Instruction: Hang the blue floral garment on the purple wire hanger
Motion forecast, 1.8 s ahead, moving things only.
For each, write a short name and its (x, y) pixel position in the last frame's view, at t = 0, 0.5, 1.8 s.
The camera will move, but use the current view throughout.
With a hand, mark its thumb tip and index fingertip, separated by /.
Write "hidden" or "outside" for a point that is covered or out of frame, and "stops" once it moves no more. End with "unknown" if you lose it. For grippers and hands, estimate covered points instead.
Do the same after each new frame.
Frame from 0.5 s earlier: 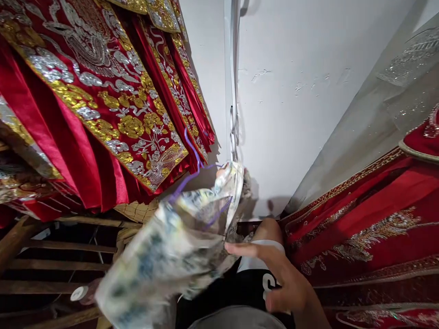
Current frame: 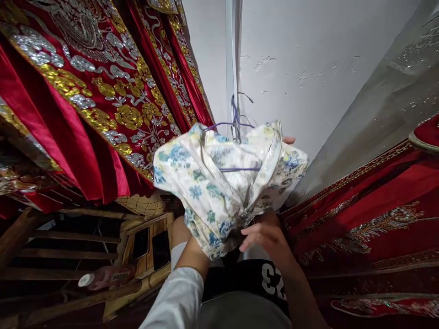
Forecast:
right hand: (258, 236)/(243, 235) (244, 209)/(247, 213) (243, 138)/(242, 151)

